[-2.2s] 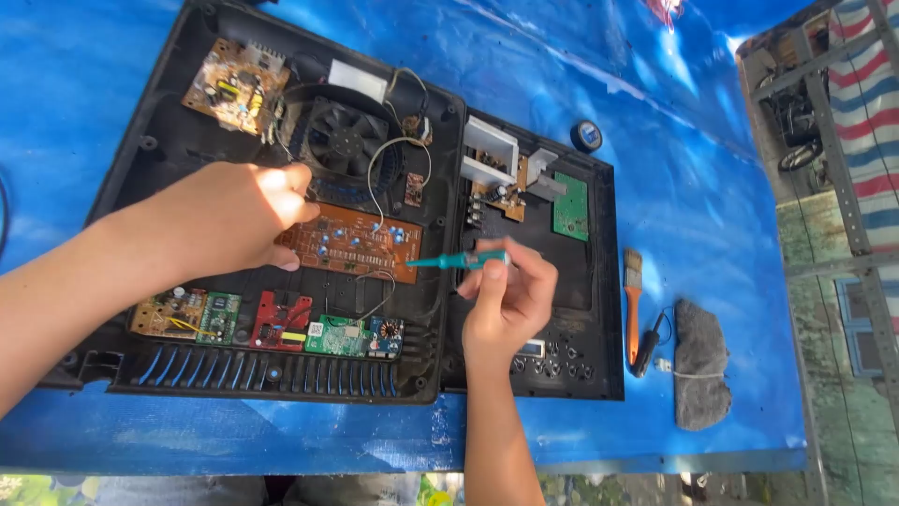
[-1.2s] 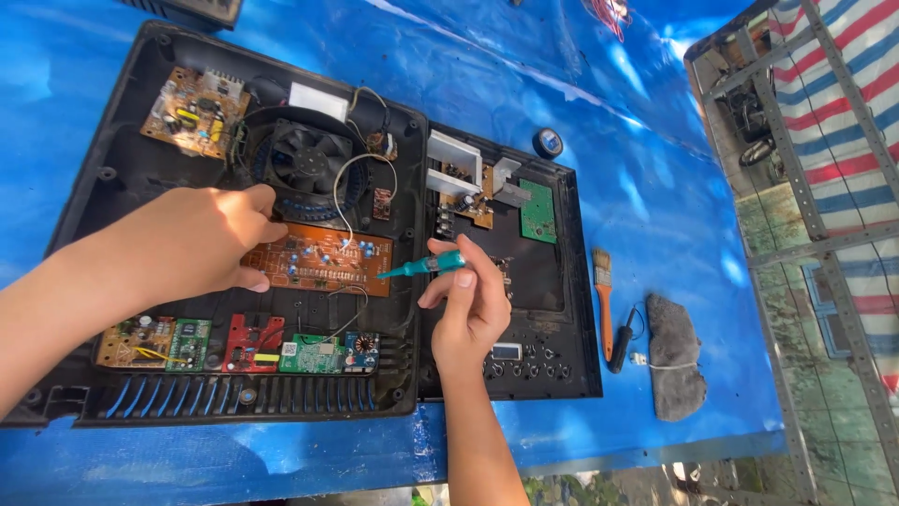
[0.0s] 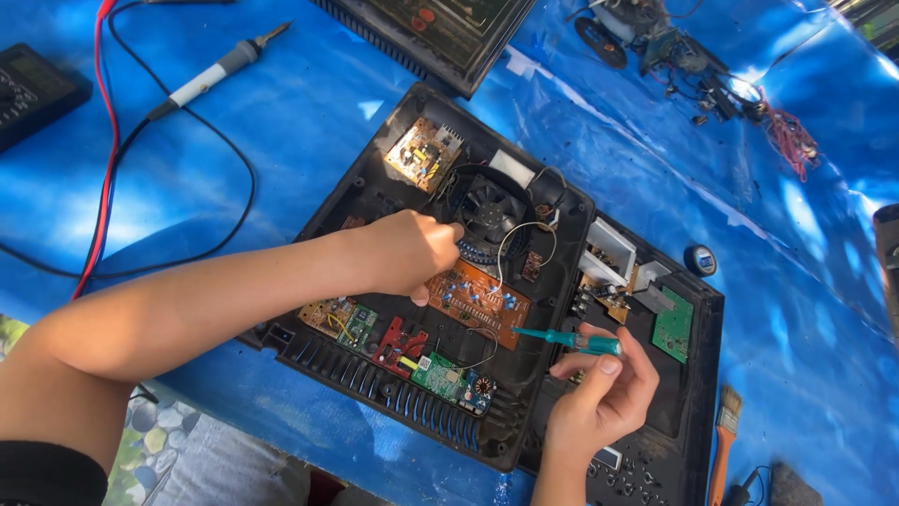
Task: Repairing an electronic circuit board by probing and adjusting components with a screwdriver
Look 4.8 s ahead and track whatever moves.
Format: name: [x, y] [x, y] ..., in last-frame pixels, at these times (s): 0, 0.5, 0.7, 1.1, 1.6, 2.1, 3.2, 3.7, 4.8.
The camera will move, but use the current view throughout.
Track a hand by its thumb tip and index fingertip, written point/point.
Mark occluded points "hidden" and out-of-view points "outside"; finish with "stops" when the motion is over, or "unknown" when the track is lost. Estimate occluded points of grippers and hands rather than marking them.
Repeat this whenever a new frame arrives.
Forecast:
left hand: [421, 301]/[414, 269] [421, 303]/[427, 267] [420, 303]/[431, 267] [422, 302]/[431, 266] [420, 301]/[418, 270] [423, 295]/[428, 265] stops

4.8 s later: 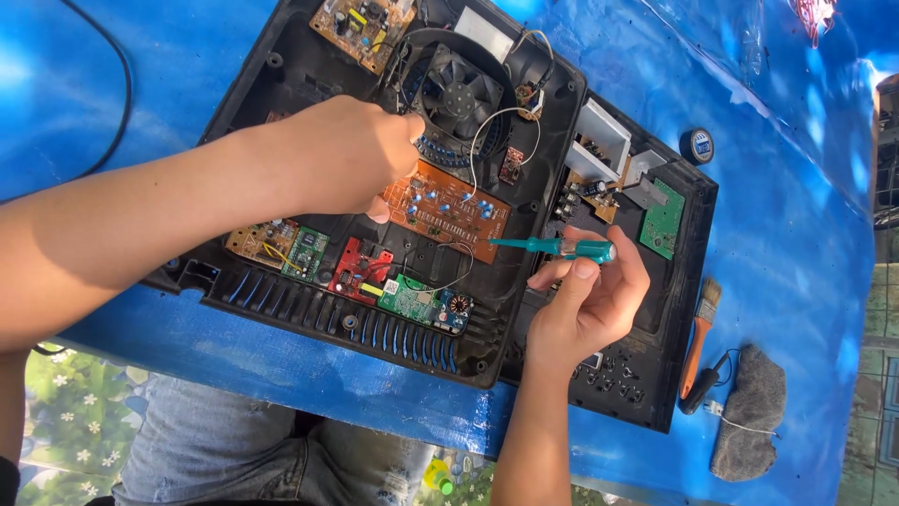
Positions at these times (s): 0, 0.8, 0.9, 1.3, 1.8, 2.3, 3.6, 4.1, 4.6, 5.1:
left hand: [377, 220]/[388, 167] [380, 215]/[384, 167] [377, 220]/[386, 168] [379, 221]/[379, 173] [380, 213]/[363, 175] [379, 214]/[373, 171] [385, 212]/[387, 165] [382, 212]/[388, 164] [382, 212]/[389, 166] [396, 217]/[387, 161]
right hand: [591, 263]/[617, 232] [590, 263]/[614, 234] [590, 262]/[614, 233] [589, 262]/[614, 233] [578, 261]/[595, 248] [573, 259]/[585, 252] [573, 260]/[588, 235] [583, 262]/[599, 234] [585, 259]/[621, 233] [591, 260]/[621, 226]

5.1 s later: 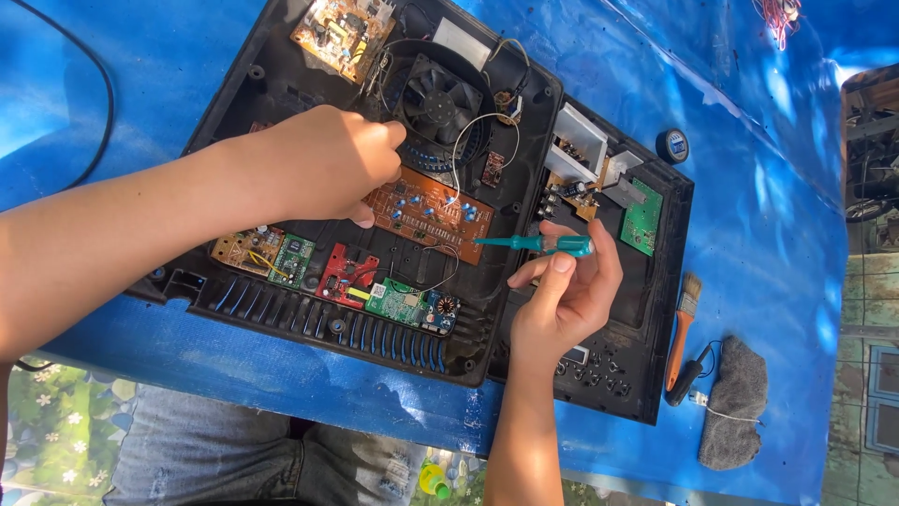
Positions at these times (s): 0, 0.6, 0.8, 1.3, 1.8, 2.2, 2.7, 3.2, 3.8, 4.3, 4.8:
teal screwdriver: [535, 243] [535, 244] [535, 243] [533, 244] [525, 243] [523, 245] [525, 244] [523, 247] [522, 243] [530, 247] [517, 246]
left hand: [381, 223]/[371, 169] [366, 218]/[357, 180] [364, 218]/[360, 178] [363, 218]/[356, 181] [374, 222]/[368, 175] [375, 226]/[374, 172] [391, 226]/[381, 168] [381, 228]/[372, 172] [383, 227]/[377, 168] [374, 220]/[378, 166] [373, 221]/[378, 170]
right hand: [570, 258]/[597, 225] [566, 258]/[588, 227] [567, 259]/[590, 227] [566, 258]/[588, 230] [563, 256]/[590, 227] [544, 253]/[584, 231] [546, 252]/[587, 231] [524, 245]/[544, 235] [514, 245]/[517, 233] [526, 246]/[538, 235] [507, 245]/[514, 231]

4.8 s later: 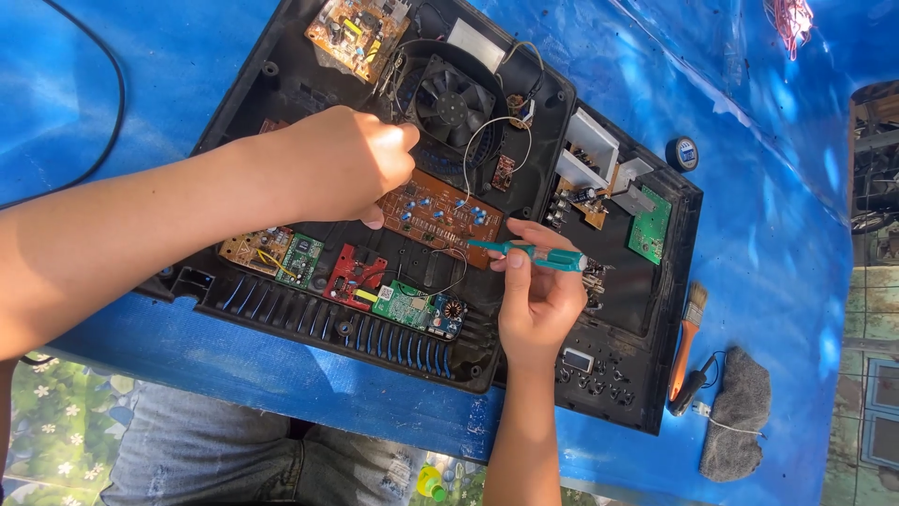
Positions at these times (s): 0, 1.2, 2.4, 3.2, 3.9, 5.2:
teal screwdriver: [530, 253] [517, 255] [508, 259] [523, 264] [510, 262] [482, 272]
left hand: [383, 223]/[390, 171] [383, 220]/[391, 176] [374, 220]/[363, 181] stops
right hand: [520, 252]/[526, 238] [509, 252]/[515, 228] [494, 261]/[497, 238] [507, 261]/[510, 254] [493, 261]/[499, 250] [466, 274]/[471, 258]

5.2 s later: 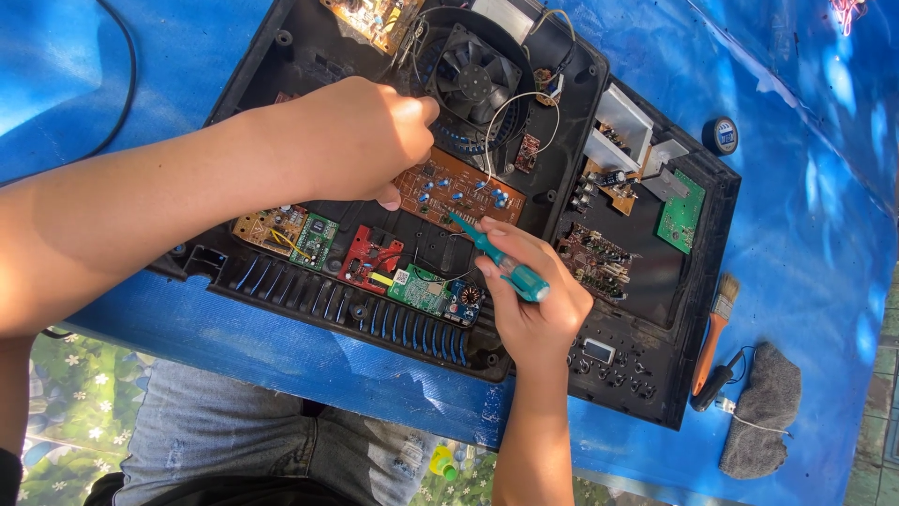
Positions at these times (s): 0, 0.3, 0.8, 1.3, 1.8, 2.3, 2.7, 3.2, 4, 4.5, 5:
teal screwdriver: [501, 259] [500, 258] [488, 258] [505, 248] [519, 242] [521, 241] [538, 244] [556, 248] [578, 253] [548, 253] [525, 247]
right hand: [484, 260]/[490, 243] [478, 260]/[489, 240] [468, 263]/[482, 242] [495, 248]/[500, 235] [511, 243]/[515, 226] [511, 242]/[516, 227] [530, 243]/[536, 233] [550, 240]/[554, 238] [573, 240]/[574, 243] [529, 252]/[540, 235] [512, 249]/[535, 240]

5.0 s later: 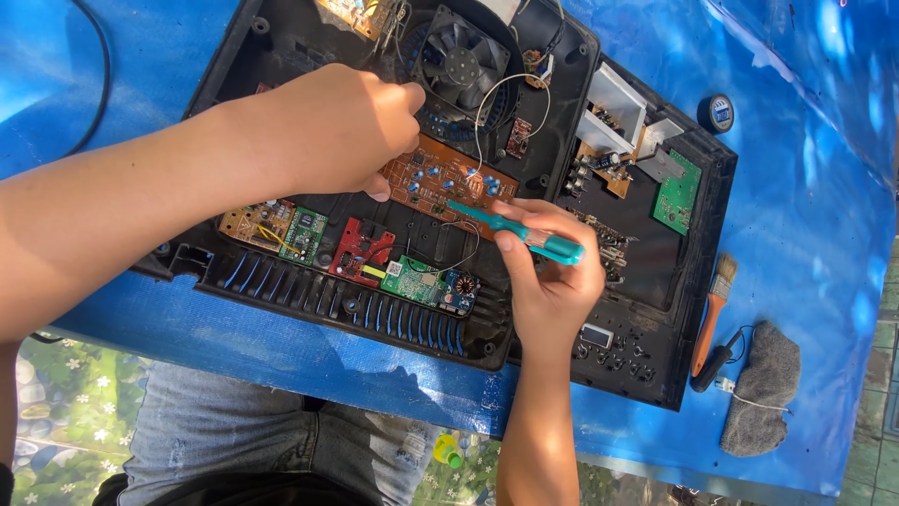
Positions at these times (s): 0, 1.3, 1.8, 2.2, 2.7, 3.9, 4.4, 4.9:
teal screwdriver: [517, 232] [510, 224] [514, 224] [519, 225] [528, 226] [541, 229] [546, 231] [554, 233]
right hand: [504, 234]/[527, 224] [499, 225]/[517, 220] [504, 226]/[521, 221] [511, 227]/[529, 220] [519, 229]/[536, 223] [531, 232]/[550, 225] [541, 233]/[558, 226] [546, 232]/[565, 230]

